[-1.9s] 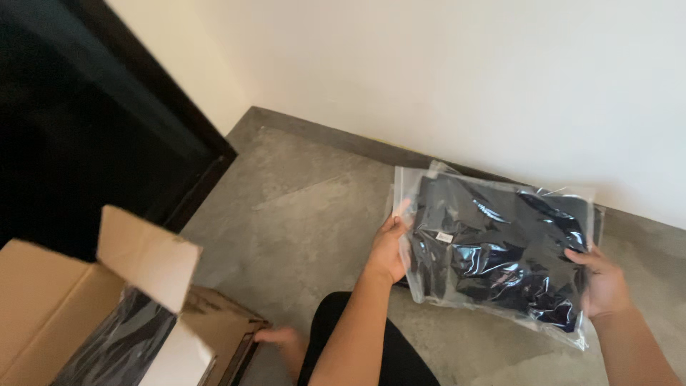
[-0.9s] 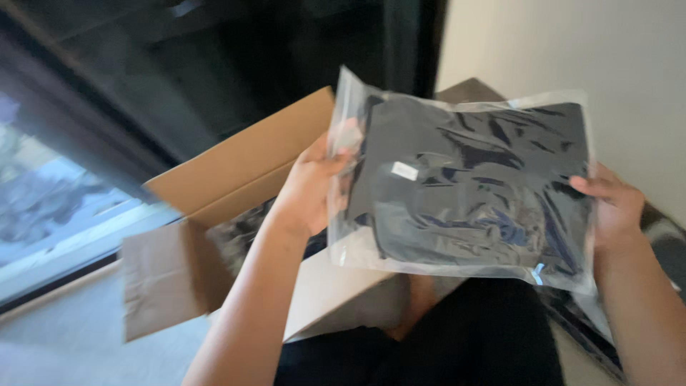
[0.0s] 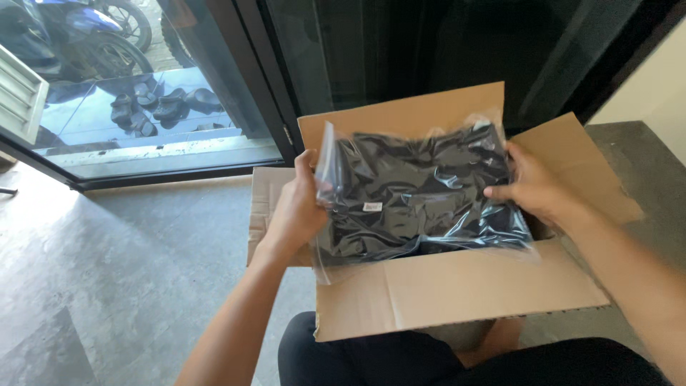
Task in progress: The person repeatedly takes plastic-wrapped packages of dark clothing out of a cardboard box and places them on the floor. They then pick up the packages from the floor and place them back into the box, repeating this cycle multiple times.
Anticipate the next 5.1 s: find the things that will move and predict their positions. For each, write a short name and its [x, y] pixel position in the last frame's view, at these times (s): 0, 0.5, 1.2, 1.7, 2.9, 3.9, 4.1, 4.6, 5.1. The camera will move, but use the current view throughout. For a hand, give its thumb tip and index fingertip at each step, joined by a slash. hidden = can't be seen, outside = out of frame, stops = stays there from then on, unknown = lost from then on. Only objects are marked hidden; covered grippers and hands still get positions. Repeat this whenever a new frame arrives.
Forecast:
black garment in clear plastic bag: [418, 195] [417, 206] [413, 211] [410, 213] [405, 214] [411, 212] [414, 215] outside outside
left hand: [322, 213]/[316, 161] [369, 263]/[372, 245] [358, 255]/[383, 204] [362, 235]/[376, 208] [384, 234]/[392, 215] [381, 240]/[390, 228] [384, 229]/[389, 219] [424, 228]/[424, 217] outside
right hand: [485, 197]/[490, 155] [474, 253]/[454, 239] [462, 244]/[439, 200] [463, 259]/[428, 199] [453, 261]/[415, 226] [457, 244]/[430, 224] [463, 235]/[440, 216] [487, 223]/[472, 200] outside

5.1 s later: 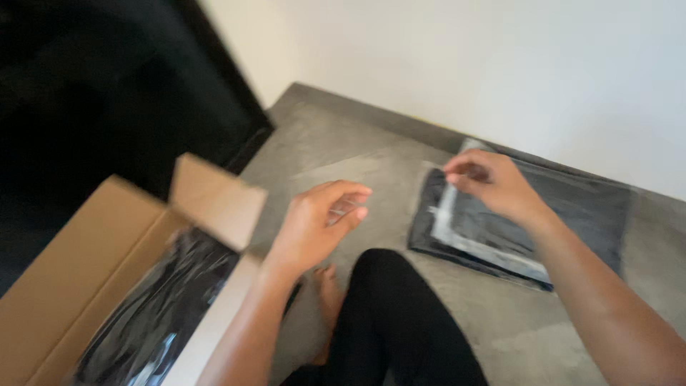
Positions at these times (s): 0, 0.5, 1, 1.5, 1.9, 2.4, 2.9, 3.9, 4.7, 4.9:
black garment in clear plastic bag: [536, 220] [542, 220] [539, 227] [540, 228] [556, 229] [546, 229] [539, 193] [116, 341] [131, 367] [137, 366]
left hand: [366, 220]/[369, 200] [461, 218]/[441, 205] [438, 224]/[438, 214] [457, 214]/[451, 217] [463, 198]/[467, 207] [459, 202]/[465, 195] [442, 162]/[445, 150] outside/[22, 381] outside outside
right hand: [449, 184]/[447, 177] [618, 243]/[624, 251] [609, 250]/[612, 247] [602, 241]/[595, 250] [640, 241]/[619, 242] [604, 257]/[627, 248] [603, 230]/[610, 202] [268, 217]/[245, 176] [220, 271]/[177, 236] [221, 267]/[171, 249]

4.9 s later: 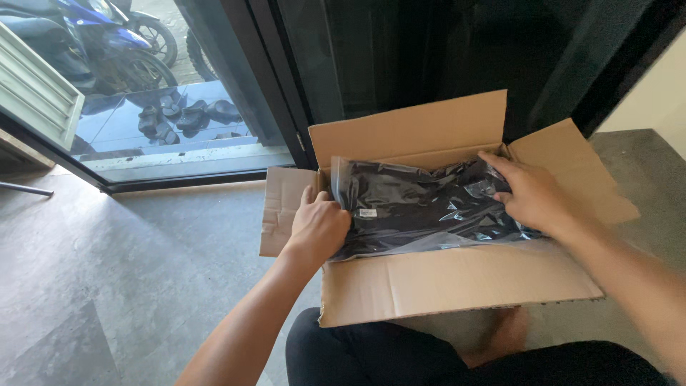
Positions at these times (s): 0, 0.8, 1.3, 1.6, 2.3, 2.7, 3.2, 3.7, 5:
black garment in clear plastic bag: [429, 207] [419, 210] [415, 210] [415, 213] [413, 212] [417, 215] [417, 214] [414, 209] [519, 202]
left hand: [335, 232]/[338, 237] [360, 237]/[372, 197] [380, 264]/[388, 202] [375, 260]/[388, 204] [388, 253]/[395, 200] [379, 259]/[402, 221] [381, 253]/[399, 216] [385, 253]/[389, 218] outside
right hand: [498, 203]/[483, 157] [465, 250]/[448, 202] [454, 259]/[426, 207] [450, 261]/[427, 207] [453, 257]/[422, 216] [450, 262]/[420, 226] [454, 262]/[423, 221] [457, 248]/[438, 215] outside

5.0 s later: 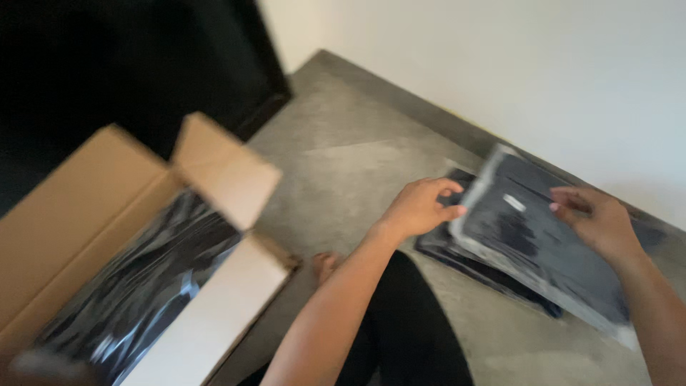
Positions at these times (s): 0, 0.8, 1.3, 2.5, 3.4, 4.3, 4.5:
navy garment in clear plastic bag: [557, 236] [558, 227] [556, 231] [546, 228] [412, 170] [129, 274] [136, 280]
left hand: [465, 216]/[462, 198] [470, 216]/[466, 206] [469, 207]/[469, 197] [463, 182]/[468, 179] [315, 116]/[324, 103] [33, 381]/outside [46, 380]/outside
right hand: [552, 212]/[553, 200] [633, 269]/[651, 255] [621, 272]/[641, 263] [608, 256]/[615, 229] [497, 181]/[490, 156] [218, 196]/[194, 173] [214, 202]/[193, 173]

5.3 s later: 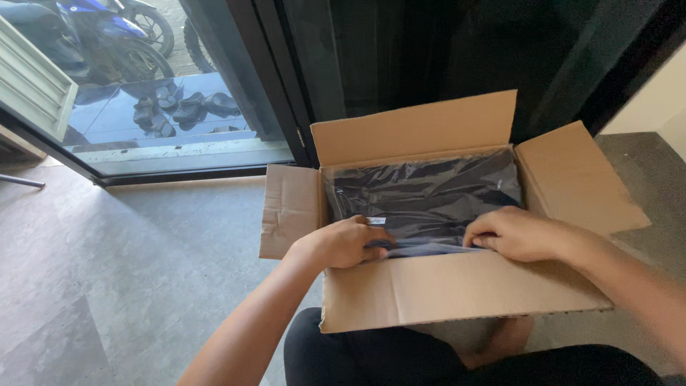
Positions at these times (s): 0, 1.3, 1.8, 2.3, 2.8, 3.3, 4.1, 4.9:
left hand: [389, 259]/[397, 247] [369, 249]/[397, 213] [371, 238]/[395, 214] [373, 230]/[391, 200] [371, 249]/[388, 219] [391, 233]/[386, 224] outside outside
right hand: [479, 247]/[469, 255] [468, 260]/[433, 199] [461, 263]/[429, 221] [471, 264]/[440, 208] [470, 249]/[450, 214] [470, 231]/[461, 218] outside outside

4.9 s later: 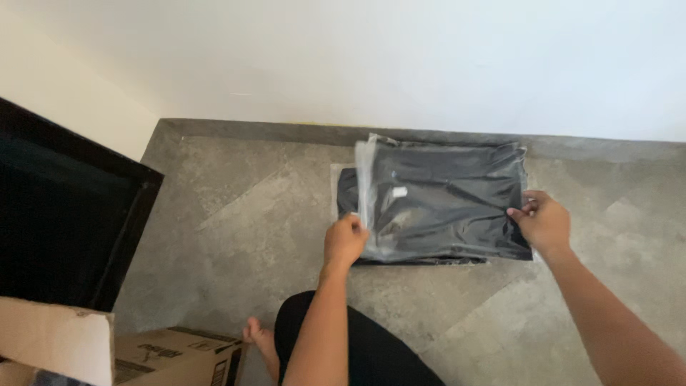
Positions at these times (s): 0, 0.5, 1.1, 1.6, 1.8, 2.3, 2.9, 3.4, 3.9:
dark garment in clear plastic bag: [445, 204] [441, 210] [436, 211] [435, 212] [431, 212] [375, 205] [82, 373] outside outside
left hand: [365, 237]/[363, 238] [374, 223]/[372, 221] [359, 214]/[364, 210] [341, 212]/[354, 198] [335, 208]/[349, 192] [259, 212]/[276, 187] outside outside outside
right hand: [511, 218]/[526, 202] [498, 213]/[503, 202] [500, 202]/[490, 203] [498, 205]/[500, 186] [498, 205]/[497, 175] [460, 187]/[455, 144] [266, 224]/[236, 180] outside outside/[28, 371]

